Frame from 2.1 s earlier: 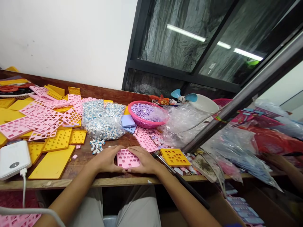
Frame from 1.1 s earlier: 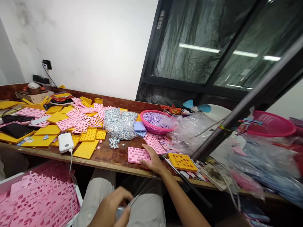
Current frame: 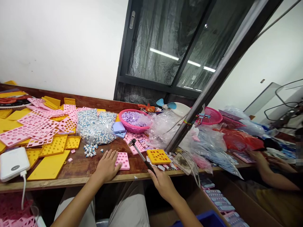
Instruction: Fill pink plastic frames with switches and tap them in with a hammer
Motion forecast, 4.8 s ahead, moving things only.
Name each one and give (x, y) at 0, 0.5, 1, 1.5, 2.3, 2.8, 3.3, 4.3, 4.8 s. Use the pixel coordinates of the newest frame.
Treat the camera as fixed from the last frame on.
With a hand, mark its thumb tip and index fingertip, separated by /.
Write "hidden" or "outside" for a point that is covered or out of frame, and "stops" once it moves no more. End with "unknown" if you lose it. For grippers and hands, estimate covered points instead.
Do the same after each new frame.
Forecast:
black-handled hammer: (144, 159) (144, 172) (149, 177) (151, 175) (146, 182) (152, 175) (148, 180) (143, 176) (137, 182)
left hand: (121, 163)/(118, 153) (121, 162)/(118, 152) (121, 160)/(118, 151) (115, 155)/(116, 152) (127, 154)/(129, 149) (126, 152)/(127, 148) (125, 153)/(125, 151) (122, 151)/(119, 150) (124, 153)/(119, 153)
right hand: (150, 170)/(147, 170) (153, 179)/(151, 179) (160, 188)/(158, 191) (158, 188)/(152, 184) (157, 194)/(152, 191) (158, 189)/(152, 184) (155, 192)/(151, 188) (148, 187)/(145, 185) (146, 192)/(144, 191)

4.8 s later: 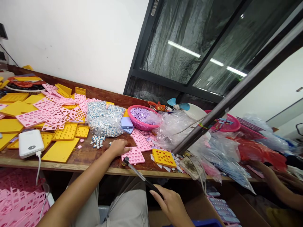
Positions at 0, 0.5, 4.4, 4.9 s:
pink plastic frame: (133, 156) (131, 156) (147, 140) (147, 140)
black-handled hammer: (144, 179) (170, 180) hidden hidden
right hand: (153, 190)/(150, 189) (176, 194)/(174, 190) unknown

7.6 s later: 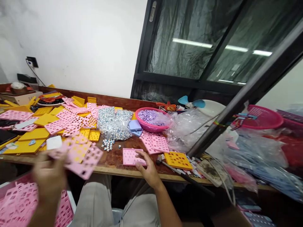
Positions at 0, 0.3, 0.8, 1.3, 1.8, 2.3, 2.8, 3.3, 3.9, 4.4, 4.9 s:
black-handled hammer: (182, 175) (182, 175) (182, 175) (182, 175) (182, 175) (182, 175) (182, 175) (182, 175) (182, 175) (182, 176) (165, 161)
pink plastic base tray: (134, 157) (134, 163) (135, 163) (136, 163) (137, 164) (136, 165) (136, 165) hidden hidden hidden hidden
pink perforated frame plate: (78, 155) (135, 152) (136, 154) (136, 156) (136, 157) (136, 157) (135, 158) (133, 157) (132, 158) (135, 159) (136, 158)
left hand: (82, 151)/(80, 150) (135, 154)/(128, 156) (131, 165)/(128, 146) (131, 165)/(130, 146) (132, 165)/(132, 147) (131, 166)/(131, 148) (130, 168)/(131, 148) (131, 167)/(130, 148) (132, 168)/(130, 152) (133, 164)/(132, 152) (133, 163)/(132, 152)
right hand: (136, 163)/(136, 151) (136, 168)/(138, 144) (140, 166)/(137, 146) (140, 168)/(137, 148) (141, 169)/(138, 149) (141, 171)/(138, 150) (140, 172)/(137, 151) (135, 168)/(132, 150) (133, 170)/(131, 152) (192, 185)/(192, 182) (174, 173)/(170, 169)

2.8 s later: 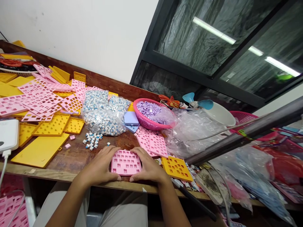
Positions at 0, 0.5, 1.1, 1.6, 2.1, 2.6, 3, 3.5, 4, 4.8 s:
black-handled hammer: (186, 192) (186, 192) (186, 192) (181, 191) (166, 172) (172, 173) (169, 183) (182, 201) (172, 199) (174, 206)
pink perforated frame plate: (126, 163) (122, 163) (121, 164) (126, 165) (126, 164) (127, 165) (126, 163) (127, 162) (127, 162) (118, 161)
left hand: (117, 178)/(121, 149) (119, 177)/(121, 149) (119, 179)/(120, 155) (121, 173)/(122, 153) (122, 172)/(122, 154) (122, 171)/(121, 153) (122, 171)/(121, 152) (122, 170)/(120, 152) (119, 165)/(119, 152) (126, 152)/(124, 147)
right hand: (130, 184)/(130, 152) (124, 178)/(123, 151) (121, 182)/(121, 154) (193, 206)/(193, 200) (177, 193)/(170, 183) (174, 189)/(167, 180) (181, 207)/(172, 193) (189, 226)/(176, 207) (182, 226)/(171, 206) outside/(170, 209)

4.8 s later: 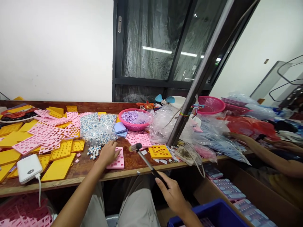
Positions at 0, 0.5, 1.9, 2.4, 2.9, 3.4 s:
black-handled hammer: (152, 169) (148, 174) (141, 169) (154, 158) (146, 154) (140, 157)
pink perforated frame plate: (116, 159) (117, 162) (122, 160) (122, 159) (125, 160) (125, 159)
left hand: (120, 151)/(118, 148) (124, 152)/(124, 151) (123, 149)/(118, 150) (122, 149)/(118, 150) (124, 158)/(120, 149) (126, 163)/(119, 149)
right hand: (156, 179)/(151, 172) (155, 183)/(152, 178) (149, 179)/(146, 175) (158, 166)/(156, 164) (152, 161)/(150, 161) (147, 162)/(147, 163)

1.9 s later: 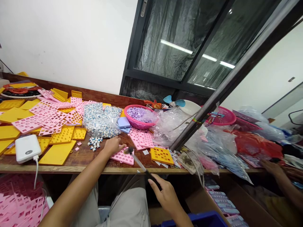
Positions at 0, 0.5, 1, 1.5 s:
black-handled hammer: (146, 171) (161, 161) (151, 156) (144, 158)
left hand: (126, 145)/(120, 145) (125, 145)/(120, 145) (126, 155)/(123, 145) (127, 160)/(122, 144)
right hand: (151, 182)/(148, 177) (163, 170)/(159, 167) (156, 163)/(154, 162) (151, 164)/(149, 164)

